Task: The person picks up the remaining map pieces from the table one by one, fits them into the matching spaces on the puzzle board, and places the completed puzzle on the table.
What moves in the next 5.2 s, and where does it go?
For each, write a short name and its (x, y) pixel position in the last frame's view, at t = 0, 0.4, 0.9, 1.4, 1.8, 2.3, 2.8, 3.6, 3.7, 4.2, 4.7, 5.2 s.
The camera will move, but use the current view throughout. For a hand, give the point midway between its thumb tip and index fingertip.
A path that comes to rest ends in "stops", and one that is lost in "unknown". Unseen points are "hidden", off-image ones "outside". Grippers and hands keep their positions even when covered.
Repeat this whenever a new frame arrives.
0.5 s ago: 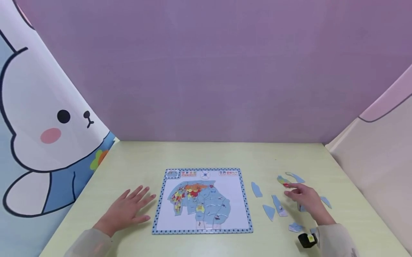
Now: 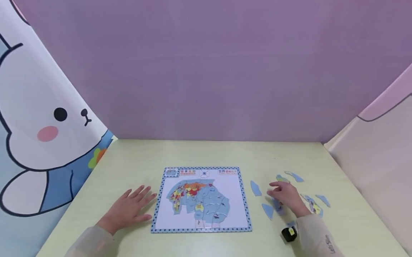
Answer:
curved plain blue puzzle piece: (256, 188) (256, 188) (256, 188) (255, 189) (255, 188) (255, 187) (254, 186) (253, 186) (253, 186) (250, 185) (243, 187) (239, 190)
left hand: (153, 207) (154, 208) (157, 209) (157, 211) (157, 211) stops
right hand: (268, 190) (262, 190) (257, 190) (256, 191) (254, 190) (255, 191) (255, 191) (256, 189) (256, 189) (253, 186) (246, 187) (242, 191)

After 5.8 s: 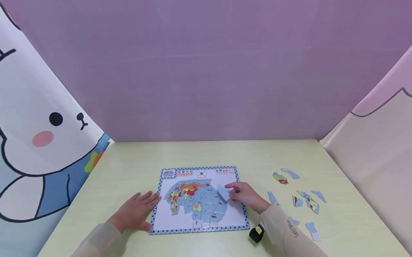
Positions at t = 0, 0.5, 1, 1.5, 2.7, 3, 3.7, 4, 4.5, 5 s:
curved plain blue puzzle piece: (223, 193) (216, 195) (207, 196) (199, 196) (184, 198) (181, 198) (172, 204) (167, 206) stops
right hand: (226, 193) (219, 194) (210, 196) (201, 195) (186, 198) (183, 198) (174, 204) (169, 205) stops

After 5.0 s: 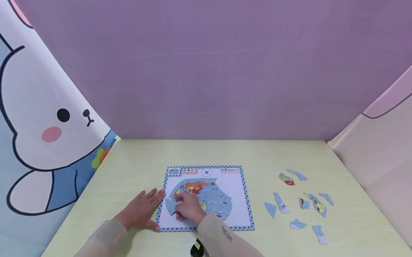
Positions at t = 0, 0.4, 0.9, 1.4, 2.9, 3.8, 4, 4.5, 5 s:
right hand: (172, 204) (171, 208) (165, 206) (167, 206) (168, 207) (168, 205) (167, 205) (171, 208) (183, 208)

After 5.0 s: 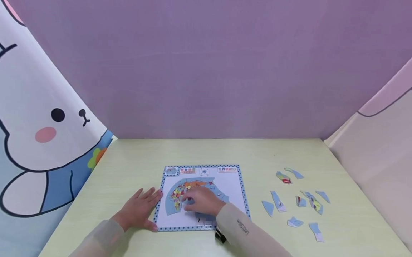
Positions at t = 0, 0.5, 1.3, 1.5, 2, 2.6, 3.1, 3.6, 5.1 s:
right hand: (181, 207) (193, 209) (217, 205) (223, 206) (239, 205) (264, 206) (277, 203) (280, 199) (273, 202)

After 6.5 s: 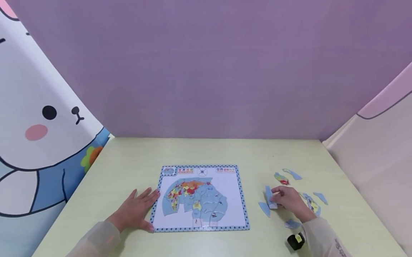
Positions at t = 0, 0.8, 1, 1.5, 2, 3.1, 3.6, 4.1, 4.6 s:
long blue puzzle piece with white end: (270, 198) (257, 203) (255, 204) (248, 203) (243, 203) (217, 203) (205, 203) (197, 206) (190, 208)
right hand: (270, 197) (256, 203) (254, 203) (248, 203) (242, 203) (216, 202) (204, 201) (195, 202) (189, 201)

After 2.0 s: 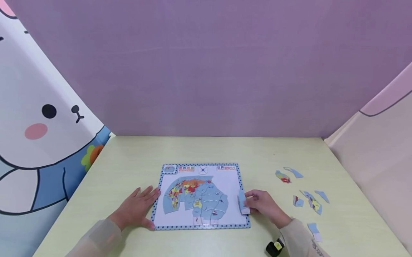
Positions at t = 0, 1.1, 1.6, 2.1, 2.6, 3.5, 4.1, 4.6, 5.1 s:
long blue puzzle piece with white end: (243, 202) (218, 201) (206, 202) (197, 204) (190, 206) (182, 208) stops
right hand: (242, 201) (216, 200) (204, 199) (195, 201) (189, 200) (181, 205) (180, 202) (180, 207) (182, 209)

